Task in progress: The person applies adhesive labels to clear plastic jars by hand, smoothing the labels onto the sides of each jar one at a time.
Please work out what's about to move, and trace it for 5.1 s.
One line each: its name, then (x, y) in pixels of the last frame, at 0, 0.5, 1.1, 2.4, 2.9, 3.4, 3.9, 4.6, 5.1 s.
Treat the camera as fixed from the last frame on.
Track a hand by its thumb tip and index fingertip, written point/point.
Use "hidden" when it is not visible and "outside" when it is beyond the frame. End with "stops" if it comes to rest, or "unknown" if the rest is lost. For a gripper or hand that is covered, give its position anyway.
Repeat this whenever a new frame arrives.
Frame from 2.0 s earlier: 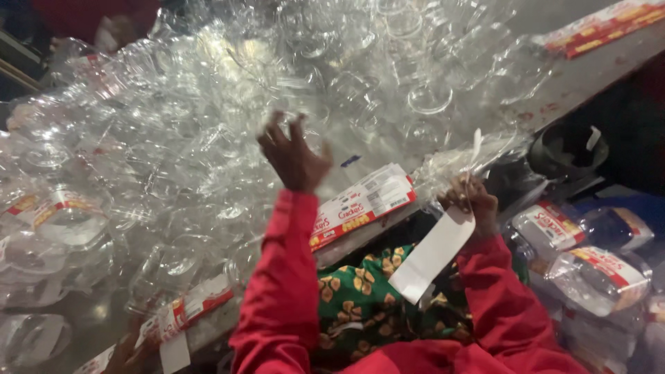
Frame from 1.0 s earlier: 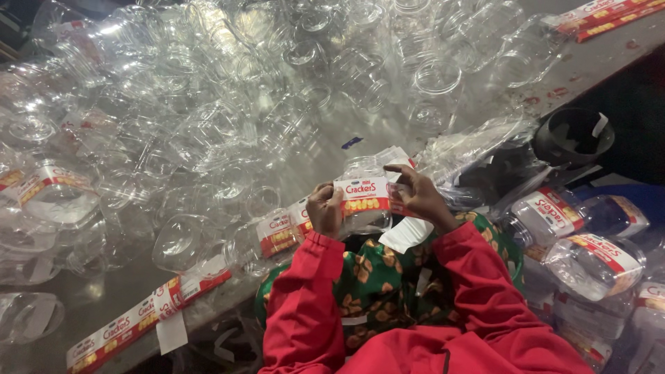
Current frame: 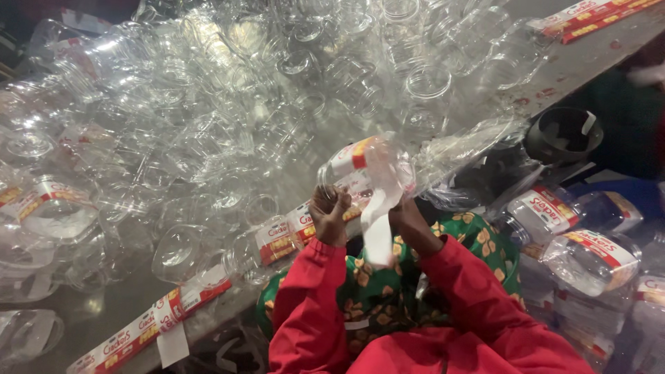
clear plastic jar: (366, 171) (374, 179) (393, 198) (641, 248) stops
red and white Crackers label: (369, 171) (386, 173) (403, 192) (646, 240) stops
red and white Crackers label: hidden hidden hidden (366, 187) (365, 188) (339, 180) (341, 184) (353, 191) (353, 194)
left hand: (346, 193)/(335, 193) (374, 209)/(356, 208) (387, 214)/(376, 215) (365, 207)/(365, 200) (343, 186)/(352, 181) (368, 181)/(368, 178) (387, 198)/(382, 189) (381, 205)/(384, 203) (391, 202)/(385, 208)
right hand: (374, 210)/(375, 177) (391, 195)/(407, 185) (418, 181)/(419, 167) (428, 191)/(424, 168) (418, 157)/(406, 154) (397, 186)/(388, 175) (387, 188)/(381, 173) (389, 206)/(389, 178) (390, 200)/(386, 177)

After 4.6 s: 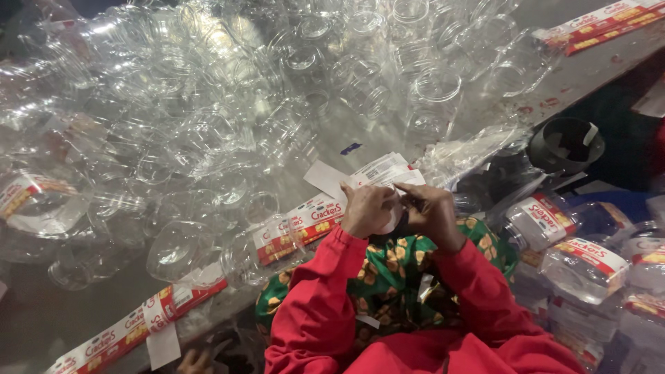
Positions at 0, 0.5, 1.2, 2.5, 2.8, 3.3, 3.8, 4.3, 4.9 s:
red and white Crackers label: (359, 193) (359, 196) (380, 199) (398, 229) (399, 229) (395, 236) stops
left hand: (387, 209)/(389, 206) (398, 206)/(391, 212) (393, 199)/(393, 196) (386, 225)/(384, 215) (406, 218)/(393, 216) (393, 212)/(396, 212) (388, 219)/(392, 214) (391, 214)/(395, 211) (393, 204)/(390, 209)
right hand: (396, 210)/(398, 181) (399, 204)/(396, 180) (465, 179)/(458, 174) (422, 213)/(405, 201) (405, 203)/(406, 195) (392, 213)/(392, 191) (403, 207)/(396, 192) (395, 213)/(394, 189) (404, 202)/(402, 180)

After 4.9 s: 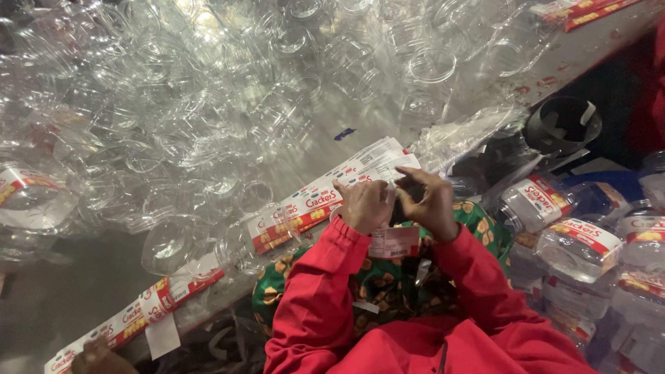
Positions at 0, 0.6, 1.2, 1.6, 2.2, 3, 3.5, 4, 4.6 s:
left hand: (389, 190)/(387, 195) (380, 199)/(383, 202) (390, 196)/(390, 200) (388, 194)/(389, 186) (395, 192)/(397, 190) (401, 192)/(397, 195) stops
right hand: (400, 188)/(398, 166) (406, 186)/(402, 169) (388, 200)/(390, 179) (424, 176)/(416, 164) (410, 186)/(409, 168) (412, 189)/(407, 184) stops

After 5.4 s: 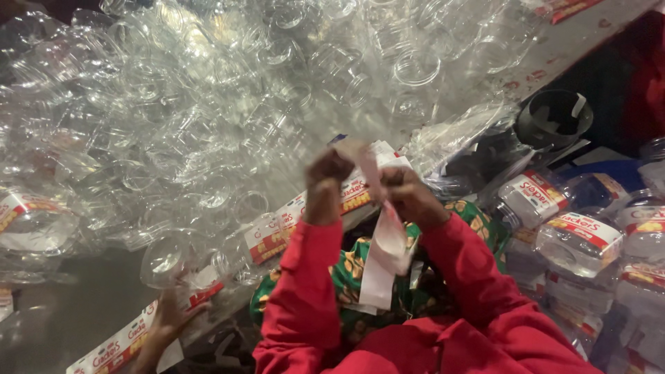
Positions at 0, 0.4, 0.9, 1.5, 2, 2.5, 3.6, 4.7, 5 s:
clear plastic jar: (272, 130) (274, 118) (358, 163) (355, 171) (353, 170) (358, 176) (339, 152) (342, 162) (309, 147)
red and white Crackers label: (374, 182) (441, 145) (460, 148) (356, 176) (353, 172) (357, 172) (349, 143) (352, 153) (318, 136)
red and white Crackers label strips: (381, 265) (425, 223) (442, 227) (409, 219) (409, 214) (409, 218) (376, 198) (378, 184) (400, 167)
left hand: (347, 183)/(353, 156) (297, 130)/(251, 110) (358, 184)/(379, 168) (325, 172)/(327, 168) (325, 167)/(327, 167) (323, 162)/(320, 159) (344, 176)/(331, 176) (354, 183)/(340, 186) (324, 169)/(319, 170)
right hand: (378, 196)/(367, 195) (445, 151)/(439, 149) (468, 147)/(461, 153) (381, 171)/(370, 142) (380, 163)/(370, 146) (376, 171)/(371, 146) (359, 166)/(367, 145) (379, 155)/(380, 146) (389, 143)/(387, 140)

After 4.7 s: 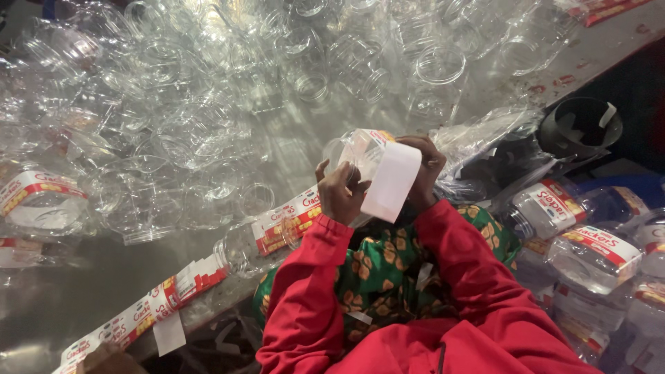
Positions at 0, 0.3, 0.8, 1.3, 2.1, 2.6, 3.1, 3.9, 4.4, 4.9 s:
clear plastic jar: (359, 158) (325, 139) (294, 147) stops
red and white Crackers label: (369, 149) (336, 129) (290, 141) stops
red and white Crackers label strips: (393, 182) (417, 166) (381, 201) (359, 164) (377, 190) (378, 196) (374, 212) (377, 210) (383, 223) (376, 202)
left hand: (368, 180)/(355, 181) (339, 163)/(334, 164) (378, 178)/(379, 162) (359, 175)/(348, 152) (365, 177)/(361, 173) (376, 187)/(369, 182) (367, 192)/(370, 190) (371, 195)/(374, 196) (384, 191)/(382, 199) (370, 185)/(376, 182)
right hand: (396, 152)/(398, 143) (407, 141)/(405, 137) (369, 180)/(358, 178) (384, 167)/(363, 166) (391, 170)/(389, 148) (402, 166)/(397, 155) (375, 195)/(371, 174) (435, 160)/(428, 151) (396, 188)/(395, 182) (483, 151)/(487, 153)

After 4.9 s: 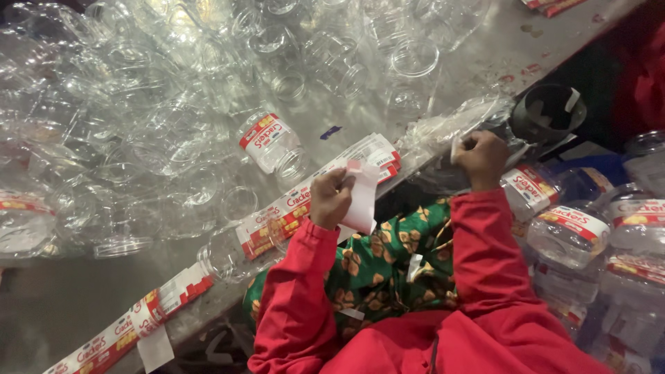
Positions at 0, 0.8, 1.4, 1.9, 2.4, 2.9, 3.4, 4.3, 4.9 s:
red and white Crackers label strips: (359, 197) (359, 186) (350, 214) (364, 209) (375, 235) (373, 237) (372, 240) (360, 216) (476, 181)
left hand: (351, 181)/(357, 178) (349, 168)/(352, 160) (246, 204)/(270, 202) (344, 211)/(348, 200) (386, 205)/(373, 202) (363, 199)/(366, 193) (366, 198)/(368, 201) (315, 185)/(316, 169) (232, 187)/(185, 169)
right hand: (457, 141)/(461, 142) (464, 151)/(456, 146) (402, 186)/(384, 173) (413, 182)/(402, 172) (383, 194)/(378, 181) (374, 197)/(369, 174) (381, 187)/(372, 180) (368, 196)/(368, 196) (564, 143)/(562, 134)

